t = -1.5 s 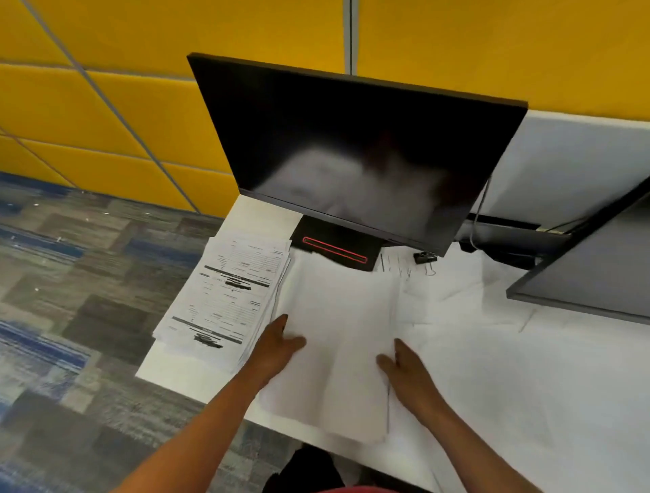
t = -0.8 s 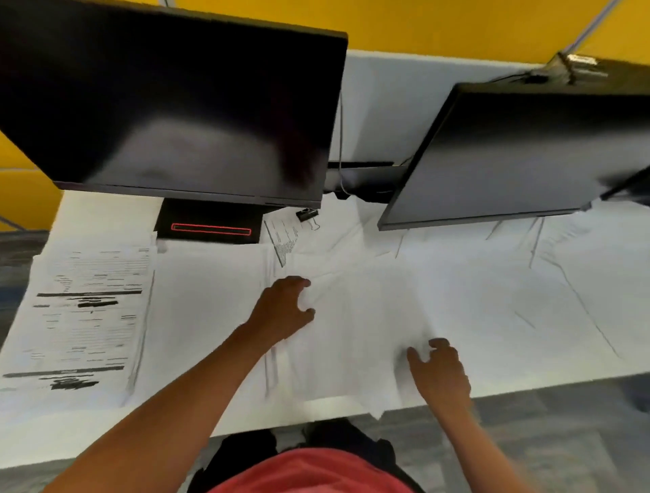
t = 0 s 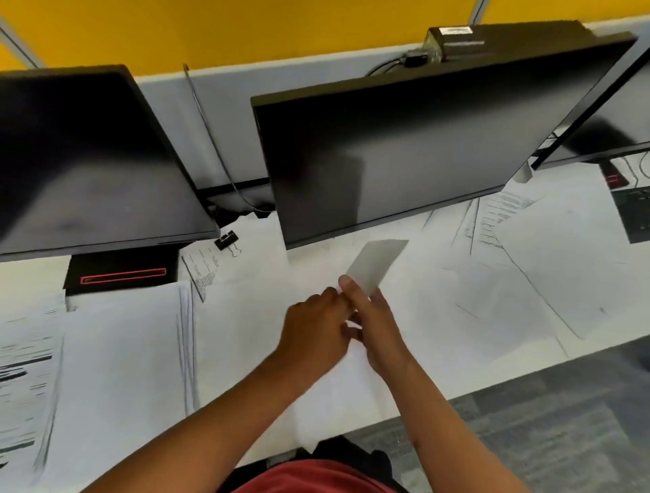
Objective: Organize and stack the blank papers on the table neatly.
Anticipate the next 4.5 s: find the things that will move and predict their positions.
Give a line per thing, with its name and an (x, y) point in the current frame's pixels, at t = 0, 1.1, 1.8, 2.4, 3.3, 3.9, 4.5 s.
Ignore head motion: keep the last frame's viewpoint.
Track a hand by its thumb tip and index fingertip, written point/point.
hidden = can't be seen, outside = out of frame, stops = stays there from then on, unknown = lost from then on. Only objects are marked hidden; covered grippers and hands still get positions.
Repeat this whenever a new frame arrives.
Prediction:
bunch of blank white sheets: (368, 269) (366, 331) (381, 322) (282, 334) (286, 360) (296, 365) (342, 347)
left hand: (356, 319)/(353, 301) (285, 300)/(262, 283) (262, 315)/(261, 295) (238, 291)/(233, 281) (251, 352)/(244, 348) (274, 347)/(254, 356) (260, 326)/(258, 307)
right hand: (341, 283)/(348, 279) (378, 293)/(386, 272) (405, 297)/(401, 300) (360, 291)/(363, 283) (336, 326)/(348, 318) (317, 326)/(343, 309) (353, 340)/(354, 333)

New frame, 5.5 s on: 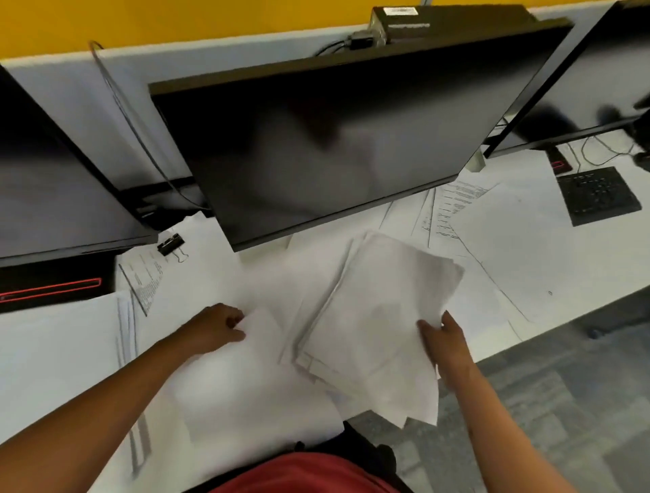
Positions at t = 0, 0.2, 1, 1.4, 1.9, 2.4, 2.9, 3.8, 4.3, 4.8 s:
bunch of blank white sheets: (376, 325) (404, 306) (320, 316) (366, 285) (338, 327) (345, 330) (341, 328) (284, 353) (248, 350) (119, 307)
left hand: (246, 338)/(243, 329) (241, 286)/(239, 279) (266, 259)/(276, 259) (226, 317)/(159, 293) (199, 319)/(181, 314) (200, 322)/(183, 327) (202, 313)/(176, 308) (203, 376)/(207, 367) (184, 384)/(185, 363) outside
right hand: (421, 325)/(421, 313) (435, 300)/(437, 294) (326, 275)/(326, 260) (389, 269)/(382, 265) (350, 298)/(341, 292) (352, 296)/(350, 292) (355, 295)/(352, 292) (292, 308)/(286, 303) (240, 315)/(253, 299) (130, 322)/(118, 299)

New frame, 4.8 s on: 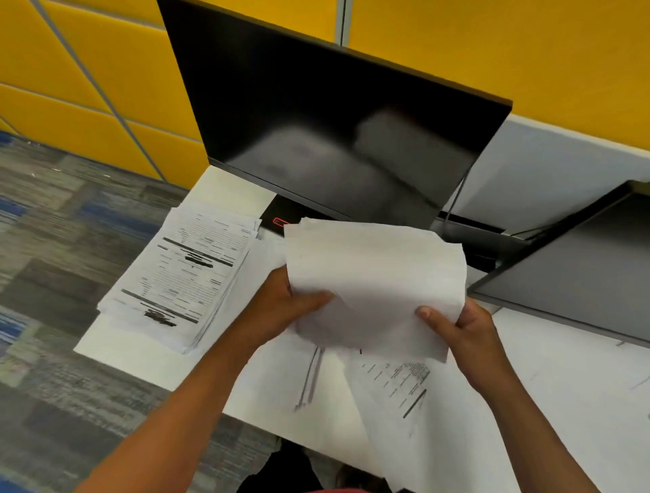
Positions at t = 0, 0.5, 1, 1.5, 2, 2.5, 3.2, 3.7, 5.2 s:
bunch of blank white sheets: (374, 285) (326, 269) (322, 279) (325, 265) (274, 312) stops
bunch of blank white sheets: hidden hidden hidden hidden hidden (478, 408) (509, 430) (499, 428) (569, 398)
left hand: (332, 297)/(323, 265) (270, 263)/(255, 241) (264, 294)/(246, 269) (260, 286)/(249, 266) (259, 299)/(238, 265) (438, 370)/(423, 323) (498, 388)/(469, 337) (509, 370)/(475, 338) (567, 347)/(550, 322)
right hand: (421, 312)/(424, 291) (346, 290)/(356, 308) (336, 299)/(339, 310) (333, 303)/(338, 291) (341, 340)/(359, 321) (505, 444)/(530, 435) (561, 475)/(571, 457) (563, 466)/(564, 436) (645, 430)/outside

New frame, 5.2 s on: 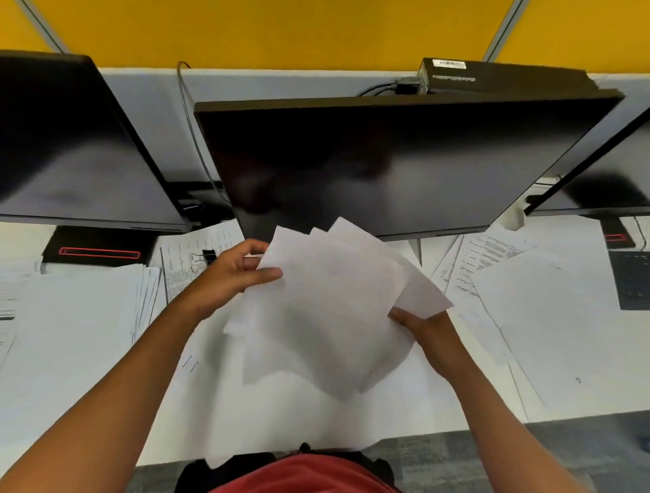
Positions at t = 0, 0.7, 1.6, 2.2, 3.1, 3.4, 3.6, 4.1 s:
bunch of blank white sheets: (330, 310) (321, 350) (281, 365) (231, 373) (234, 400) (235, 384) (240, 371) (233, 381)
left hand: (285, 270)/(281, 252) (282, 332)/(283, 314) (247, 350)/(241, 331) (180, 380)/(173, 364) (181, 364)/(181, 344) (135, 360)/(187, 347) (171, 359)/(188, 348) (185, 362)/(179, 355)
right hand: (392, 310)/(398, 290) (377, 335)/(387, 326) (328, 291)/(330, 283) (314, 277)/(302, 262) (248, 245)/(239, 241) (258, 320)/(263, 309) (258, 296)/(255, 289) (244, 304)/(251, 303)

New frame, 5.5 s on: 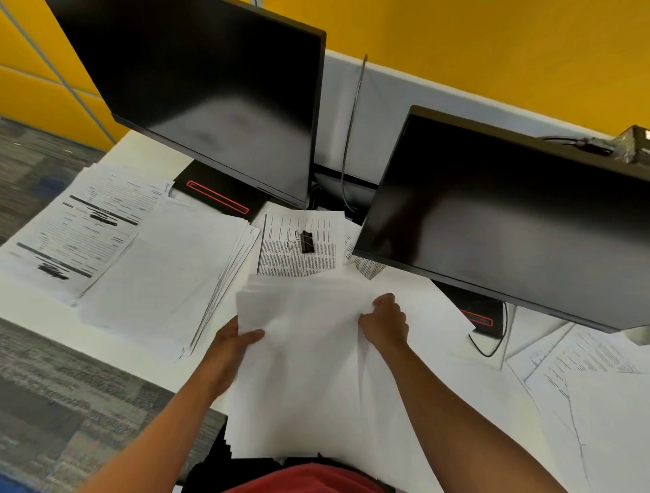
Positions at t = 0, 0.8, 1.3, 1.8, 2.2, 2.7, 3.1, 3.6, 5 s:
bunch of blank white sheets: (300, 366) (303, 340) (242, 299) (267, 345) (316, 330) (255, 271) (239, 244) (280, 308) (311, 250)
left hand: (262, 338)/(264, 316) (270, 320)/(251, 303) (196, 301)/(212, 296) (226, 343)/(239, 318) (272, 309)/(281, 292) (235, 260)/(168, 206) (220, 251)/(220, 234) (233, 283)/(246, 268) (285, 265)/(288, 234)
right hand: (362, 315)/(375, 306) (342, 312)/(334, 306) (366, 326)/(392, 288) (375, 303)/(372, 295) (347, 258)/(333, 254) (364, 281)/(365, 283) (350, 352)/(362, 325) (356, 277)/(348, 266) (391, 378)/(393, 349)

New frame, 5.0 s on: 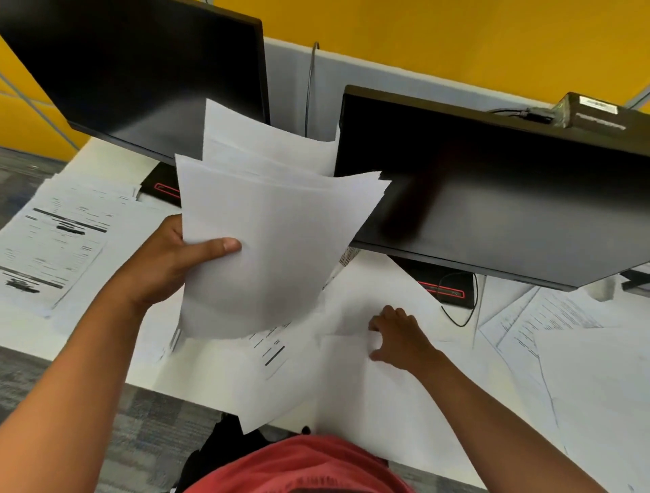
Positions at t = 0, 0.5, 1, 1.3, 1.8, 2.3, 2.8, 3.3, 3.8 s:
bunch of blank white sheets: (264, 234) (250, 306) (244, 358) (246, 327) (249, 328) (250, 319) (258, 319) (250, 319) (249, 325)
blank white sheet: (381, 391) (392, 376) (281, 273) (249, 327) hidden hidden hidden hidden hidden
blank white sheet: hidden hidden (362, 392) (362, 392) (362, 392) (365, 386) (256, 311) hidden hidden
blank white sheet: hidden hidden hidden (372, 289) (372, 289) (372, 289) (372, 289) (353, 332) (269, 252)
left hand: (236, 249)/(243, 221) (222, 280)/(218, 271) (221, 289)/(221, 282) (207, 292)/(214, 293) (216, 286)/(213, 283) (221, 309)/(220, 288) (205, 292)/(220, 289) (219, 303)/(220, 292) (216, 292)/(215, 279)
right hand: (370, 356)/(371, 329) (368, 319)/(368, 318) (325, 221)/(323, 223) (297, 269)/(296, 264) (331, 343)/(336, 307) (353, 352)/(349, 338) (295, 271)/(296, 264) (356, 305)/(344, 279) (308, 202)/(303, 203)

